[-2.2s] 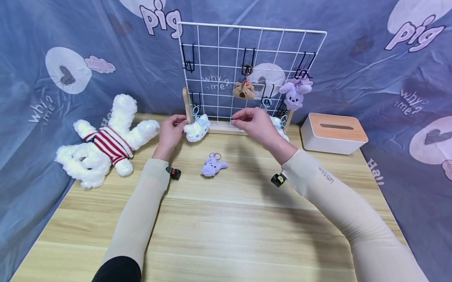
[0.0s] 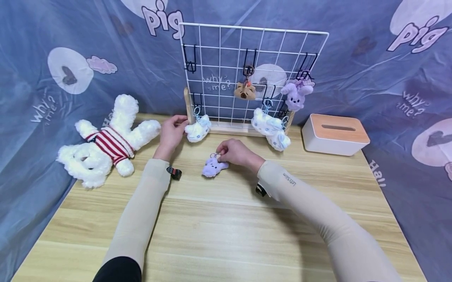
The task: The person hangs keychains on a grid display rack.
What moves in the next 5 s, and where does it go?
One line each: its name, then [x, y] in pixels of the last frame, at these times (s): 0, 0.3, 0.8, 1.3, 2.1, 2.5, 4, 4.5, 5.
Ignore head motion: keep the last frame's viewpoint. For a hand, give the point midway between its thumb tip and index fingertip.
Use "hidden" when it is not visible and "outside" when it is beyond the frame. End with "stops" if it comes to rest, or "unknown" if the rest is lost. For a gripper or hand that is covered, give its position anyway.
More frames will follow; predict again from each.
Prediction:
purple plush bunny keychain: [213, 167] [213, 167] [213, 168] [213, 168] [213, 165] [212, 162] [201, 148] [191, 133] [189, 108]
right hand: [221, 157] [222, 158] [223, 160] [218, 154] [217, 149] [214, 148] [202, 131] [191, 112] [188, 82]

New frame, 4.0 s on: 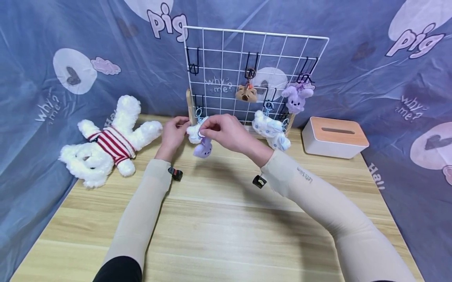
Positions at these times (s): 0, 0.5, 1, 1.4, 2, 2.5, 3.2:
purple plush bunny keychain: [203, 148] [194, 134] [192, 109] [190, 99] [192, 95] stops
right hand: [204, 132] [194, 113] [192, 83] [190, 71] [195, 68] [197, 67] [200, 69]

